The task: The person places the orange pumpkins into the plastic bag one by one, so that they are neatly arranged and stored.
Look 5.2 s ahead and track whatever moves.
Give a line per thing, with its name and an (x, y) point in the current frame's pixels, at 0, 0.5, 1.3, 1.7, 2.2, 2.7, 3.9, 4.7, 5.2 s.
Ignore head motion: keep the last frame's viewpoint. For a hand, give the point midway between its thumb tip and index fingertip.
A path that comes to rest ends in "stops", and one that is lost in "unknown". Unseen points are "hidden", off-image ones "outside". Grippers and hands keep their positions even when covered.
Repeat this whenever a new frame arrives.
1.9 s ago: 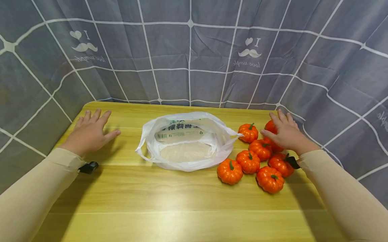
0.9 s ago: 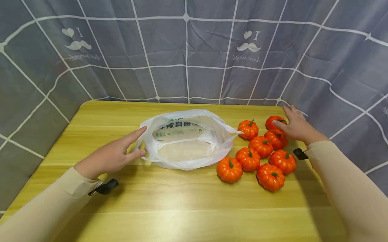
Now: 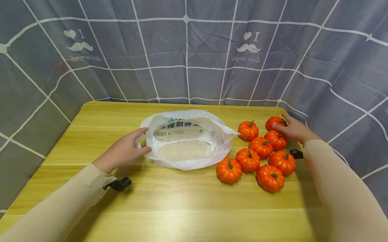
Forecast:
small orange pumpkin: (276, 124) (275, 125) (272, 110) (240, 102) (180, 132) (171, 131) (165, 134) stops
right hand: (277, 119) (277, 121) (271, 108) (237, 100) (179, 129) (168, 129) (165, 133) (213, 134) (230, 161)

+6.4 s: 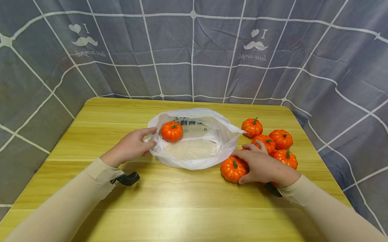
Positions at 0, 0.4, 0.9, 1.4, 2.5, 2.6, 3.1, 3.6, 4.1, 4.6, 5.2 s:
small orange pumpkin: (234, 169) (235, 170) (234, 172) (228, 174) (196, 131) (195, 131) (194, 126) (195, 125) (195, 128) stops
left hand: (154, 137) (155, 136) (155, 136) (156, 136) (158, 136) (158, 136) (159, 136) (160, 137) stops
right hand: (233, 169) (234, 170) (234, 173) (228, 173) (195, 132) (194, 131) stops

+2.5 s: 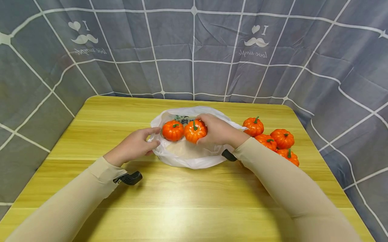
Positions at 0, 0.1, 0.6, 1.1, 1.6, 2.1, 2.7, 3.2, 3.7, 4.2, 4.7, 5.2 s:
right hand: (195, 132) (195, 131) (194, 125) (194, 125) (194, 127) (196, 129) (194, 128) (193, 128) (192, 129) (199, 127) (235, 116) (244, 112)

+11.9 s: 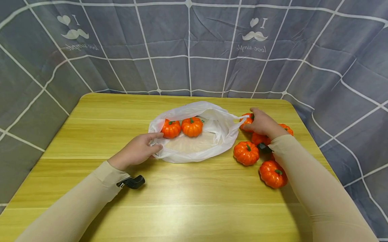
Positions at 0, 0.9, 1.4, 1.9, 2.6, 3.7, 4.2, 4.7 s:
small orange pumpkin: (248, 122) (249, 104) (235, 105) (226, 116) (220, 124) (219, 120) (217, 117) (209, 126)
right hand: (246, 118) (248, 102) (235, 102) (225, 113) (218, 121) (218, 117) (216, 114) (205, 124)

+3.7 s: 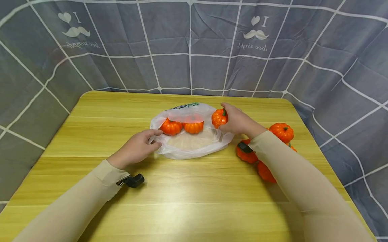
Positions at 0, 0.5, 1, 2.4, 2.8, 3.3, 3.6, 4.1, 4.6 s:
small orange pumpkin: (220, 118) (218, 115) (210, 124) (210, 125) (210, 124) (210, 120) stops
left hand: (160, 138) (160, 138) (159, 137) (158, 130) (158, 130) (158, 129) (157, 129) (157, 129) (157, 125)
right hand: (218, 116) (216, 113) (205, 123) (207, 121) (209, 120) (210, 117) (212, 115) (214, 113) (222, 106)

